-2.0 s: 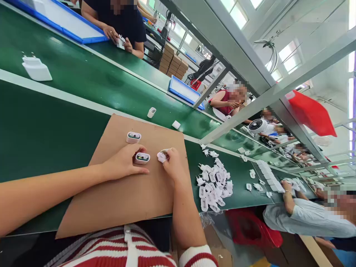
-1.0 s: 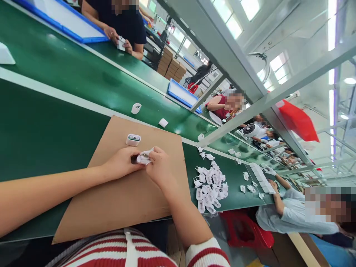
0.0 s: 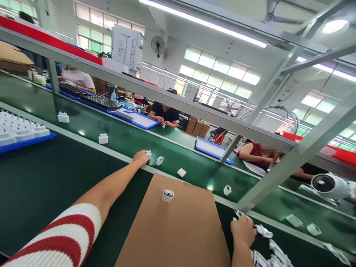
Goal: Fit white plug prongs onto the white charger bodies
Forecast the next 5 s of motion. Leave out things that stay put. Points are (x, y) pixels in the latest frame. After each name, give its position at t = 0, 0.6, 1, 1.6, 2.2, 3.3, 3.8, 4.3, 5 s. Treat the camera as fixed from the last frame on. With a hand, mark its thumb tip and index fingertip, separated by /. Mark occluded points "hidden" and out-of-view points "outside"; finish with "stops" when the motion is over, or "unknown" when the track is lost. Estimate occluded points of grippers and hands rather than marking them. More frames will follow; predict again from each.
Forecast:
white charger body: (160, 161) (155, 156) (185, 204) (185, 216) (183, 217) (162, 160) (154, 157) stops
white charger body: (181, 172) (181, 172) (181, 172) (181, 172) (181, 172) (181, 172) (141, 154) (157, 175) (186, 214)
white plug prong cap: hidden (237, 214) (216, 204) (194, 207) (186, 211) (163, 157) (154, 154) stops
white plug prong cap: hidden hidden hidden hidden hidden hidden (227, 210) (218, 205) (191, 213)
left hand: (151, 156)/(147, 154) (158, 159)/(157, 155) (185, 209)/(185, 200) (188, 223)/(185, 219) (187, 223)/(184, 222) (162, 160)/(160, 158) (148, 154)/(139, 150) unknown
right hand: (240, 220)/(239, 216) (238, 219)/(236, 210) (210, 197)/(205, 192) (193, 215)/(194, 204) (195, 223)/(188, 224) (229, 210)/(233, 209) (226, 210)/(228, 206) (213, 199)/(210, 198) (192, 217)/(187, 208)

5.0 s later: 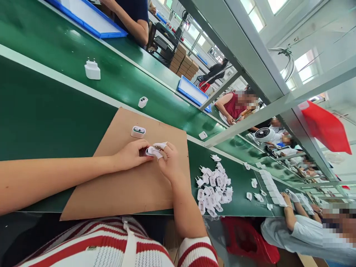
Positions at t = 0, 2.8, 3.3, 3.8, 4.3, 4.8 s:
white charger body: (143, 102) hidden (78, 69) (83, 97) (87, 97) (89, 97)
white plug prong cap: hidden (193, 151) (190, 141) outside outside outside
left hand: (155, 157)/(153, 152) (107, 79)/(88, 62) (87, 70)/(85, 64) (86, 97)/(87, 92) (88, 98)/(89, 92) (90, 97)/(91, 92)
right hand: (159, 153)/(154, 146) (194, 152)/(193, 147) (192, 140)/(192, 137) outside outside outside

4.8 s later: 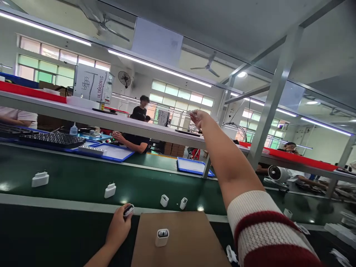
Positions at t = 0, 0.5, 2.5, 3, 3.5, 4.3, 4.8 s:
white charger body: (128, 211) (130, 211) (152, 232) (157, 232) stops
white charger body: (164, 200) (164, 200) (164, 200) (128, 196) (139, 216) outside (159, 264)
white charger body: (184, 203) (184, 203) (184, 203) (184, 203) (145, 196) (178, 265) outside
white plug prong cap: (195, 114) (190, 120) hidden (201, 132) (202, 160) (202, 242) (205, 252)
left hand: (132, 211)/(131, 205) (133, 211)/(132, 206) (154, 239)/(158, 221) (137, 200)/(131, 187) (152, 203)/(149, 196) outside/(183, 263) outside

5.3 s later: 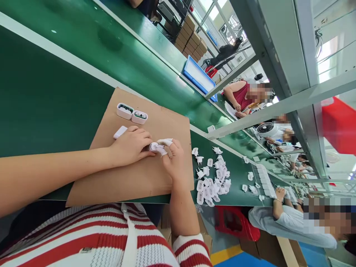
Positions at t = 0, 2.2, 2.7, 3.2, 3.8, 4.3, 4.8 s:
white charger body: (154, 148) hidden hidden hidden (153, 74) stops
white charger body: hidden (205, 113) (205, 113) (197, 105) (164, 145) stops
white plug prong cap: (159, 148) hidden hidden hidden (156, 67) stops
white plug prong cap: hidden (173, 124) (161, 124) (164, 123) (173, 133) (164, 141) (169, 142)
right hand: (164, 149)/(158, 143) (193, 136)/(199, 130) (183, 135)/(184, 130) (203, 129)/(202, 128) (189, 139)/(186, 135) (172, 144)/(171, 139) (174, 144)/(174, 140)

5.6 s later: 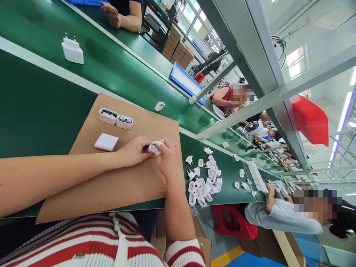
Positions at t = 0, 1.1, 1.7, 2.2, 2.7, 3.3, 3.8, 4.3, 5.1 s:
white charger body: (154, 148) (152, 97) (134, 88) stops
white charger body: (160, 106) hidden hidden (154, 124) (148, 150) (146, 150) (144, 150) stops
white plug prong cap: (157, 146) (152, 94) (135, 83) stops
white plug prong cap: hidden hidden (177, 140) (177, 139) (158, 148) (151, 148) stops
left hand: (156, 153)/(153, 152) (166, 103)/(160, 98) unknown
right hand: (162, 152)/(154, 150) (187, 154)/(188, 148) (178, 142)/(181, 138) (177, 140)/(176, 136) (159, 148)/(158, 141) (157, 154)/(149, 152) (154, 156)/(147, 154) (156, 158)/(148, 161) (156, 154)/(150, 154)

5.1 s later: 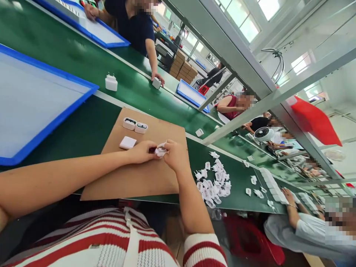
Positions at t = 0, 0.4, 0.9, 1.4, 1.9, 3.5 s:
white charger body: (130, 123) (130, 123) (130, 123) (130, 123) (130, 121) (155, 149)
white charger body: (158, 152) (159, 151) (116, 133) (48, 106) (54, 108) (54, 108)
white plug prong cap: (161, 150) (162, 148) (117, 130) (43, 100) (48, 102) (48, 102)
white plug prong cap: hidden hidden hidden hidden (184, 145) (159, 146)
right hand: (167, 153)/(162, 153) (164, 153)/(160, 149) (183, 146)/(188, 141) (199, 164)/(203, 160) (183, 143)/(187, 138) (166, 151)/(160, 153)

